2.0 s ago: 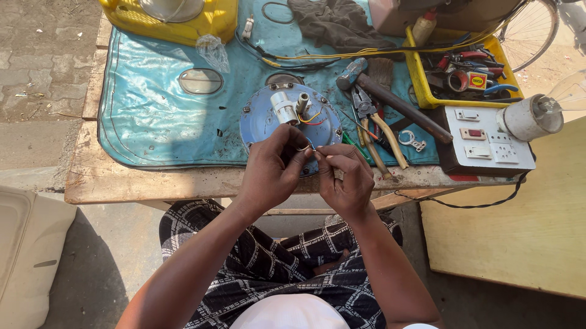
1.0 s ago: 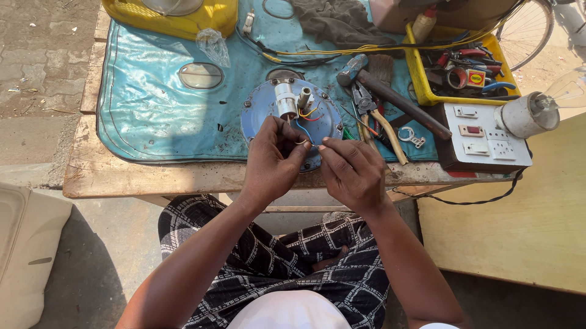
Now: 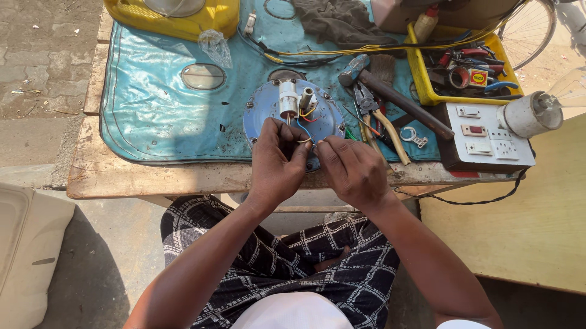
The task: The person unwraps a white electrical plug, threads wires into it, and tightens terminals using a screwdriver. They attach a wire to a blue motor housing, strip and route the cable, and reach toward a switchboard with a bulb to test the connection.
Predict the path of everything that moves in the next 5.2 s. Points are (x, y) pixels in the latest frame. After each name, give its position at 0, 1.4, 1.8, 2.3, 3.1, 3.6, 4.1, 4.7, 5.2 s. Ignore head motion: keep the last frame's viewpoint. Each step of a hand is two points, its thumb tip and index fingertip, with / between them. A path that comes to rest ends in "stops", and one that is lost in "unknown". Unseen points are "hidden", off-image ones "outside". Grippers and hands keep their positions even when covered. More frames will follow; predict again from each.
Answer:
left hand: (307, 143)/(289, 138) (307, 143)/(288, 139) (305, 143)/(287, 140) (305, 142)/(286, 140) (304, 143)/(287, 141) (305, 142)/(286, 139) (286, 139)/(288, 133) (300, 142)/(299, 138) (310, 149)/(310, 143)
right hand: (321, 152)/(322, 141) (318, 151)/(324, 142) (322, 154)/(326, 143) (314, 153)/(314, 148) (323, 150)/(321, 147) (315, 147)/(320, 145) (336, 133)/(342, 127) (316, 141)/(316, 133) (318, 148)/(321, 144)

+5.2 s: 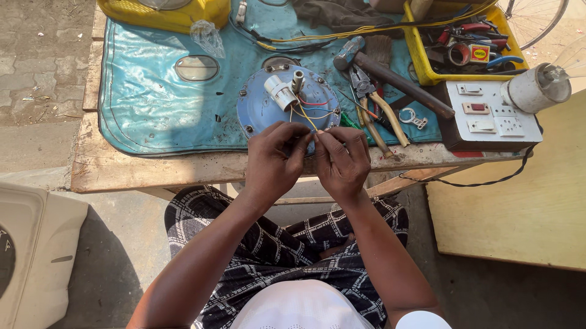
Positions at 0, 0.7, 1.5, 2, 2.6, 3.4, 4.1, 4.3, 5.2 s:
left hand: (307, 137)/(307, 131) (306, 139)/(304, 135) (304, 136)/(300, 124) (305, 135)/(299, 122) (304, 133)/(287, 120) stops

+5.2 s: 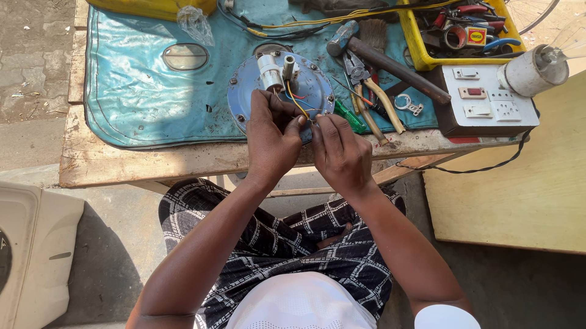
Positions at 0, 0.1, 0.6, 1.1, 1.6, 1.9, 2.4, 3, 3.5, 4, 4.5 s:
left hand: (300, 117)/(280, 108) (300, 117)/(280, 107) (299, 116)/(278, 106) (298, 117)/(278, 108) (299, 117)/(280, 106) (299, 117)/(278, 106) (298, 116)/(279, 107) (305, 112)/(307, 87) (302, 113)/(305, 97) (304, 112)/(306, 102) (302, 109)/(307, 102)
right hand: (313, 127)/(319, 114) (315, 126)/(317, 116) (313, 126)/(321, 116) (317, 123)/(311, 128) (311, 124)/(314, 121) (314, 125)/(320, 119) (311, 118)/(309, 124) (317, 107)/(318, 101) (316, 110)/(316, 97) (318, 103)/(318, 106) (315, 105)/(316, 99)

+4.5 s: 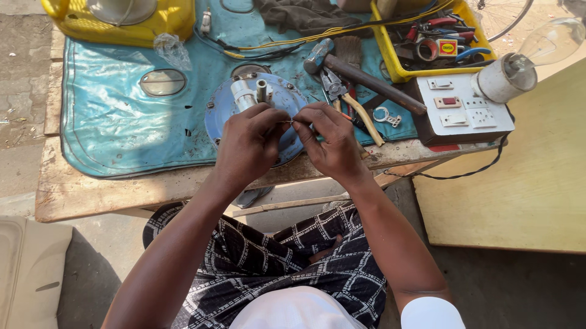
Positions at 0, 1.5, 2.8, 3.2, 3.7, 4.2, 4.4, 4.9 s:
red-handled wire cutters: (435, 24) (428, 36) (488, 78) (345, 138) (313, 141) (312, 140) (311, 138) (344, 123)
white cylindrical capacitor: (243, 94) (229, 123) (244, 95) stops
bunch of thin coloured motor wires: (286, 121) (248, 135) (274, 121) (277, 120) (280, 123) (281, 123) (281, 123) (276, 120)
left hand: (283, 127)/(287, 120) (266, 162)/(271, 151) (287, 122)/(285, 116) (286, 121)/(284, 118) (288, 122)/(284, 121) (290, 125)/(284, 123) (289, 125)/(284, 121) (284, 131)/(278, 108)
right hand: (295, 123)/(296, 117) (439, 41)/(427, 26) (487, 94)/(482, 91) (341, 161)/(337, 126) (320, 156)/(316, 125) (317, 150)/(317, 129) (310, 147)/(315, 134) (339, 150)/(330, 119)

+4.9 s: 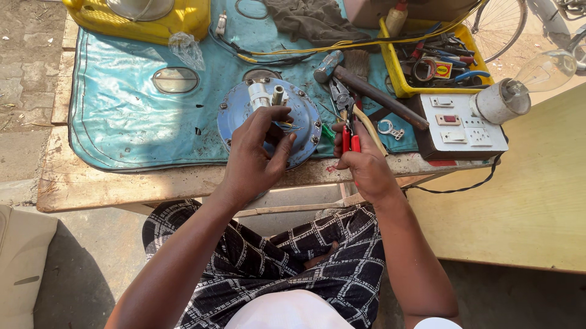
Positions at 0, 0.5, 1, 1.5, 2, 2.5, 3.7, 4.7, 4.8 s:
red-handled wire cutters: (350, 133) (319, 160) (313, 155) (315, 154) (365, 125) (387, 63) (369, 70) stops
bunch of thin coloured motor wires: (285, 126) (278, 114) (299, 133) (299, 135) (291, 131) (282, 127) (295, 124) (299, 131) (299, 129)
left hand: (292, 137)/(288, 114) (295, 138)/(295, 125) (292, 135)/(296, 126) (287, 142)/(297, 130) (294, 135)/(293, 126) (286, 135)/(282, 118) (285, 129)/(289, 124) stops
right hand: (342, 159)/(335, 128) (319, 171)/(317, 138) (315, 167)/(318, 134) (316, 161)/(318, 138) (352, 146)/(349, 127) (339, 84)/(345, 65) (302, 126)/(303, 131) (308, 134)/(313, 124) (305, 129)/(309, 135)

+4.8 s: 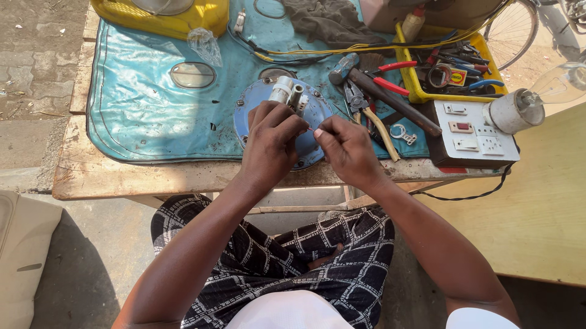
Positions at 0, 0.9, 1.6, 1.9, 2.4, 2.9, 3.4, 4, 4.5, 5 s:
right hand: (316, 131)/(320, 136) (321, 138)/(323, 128) (319, 124)/(318, 135) (315, 134)/(317, 128) (324, 130)/(329, 119) (330, 119)/(329, 130) (323, 131)/(329, 119) (335, 120)/(345, 116) (319, 129)/(320, 115) (317, 127)/(321, 128)

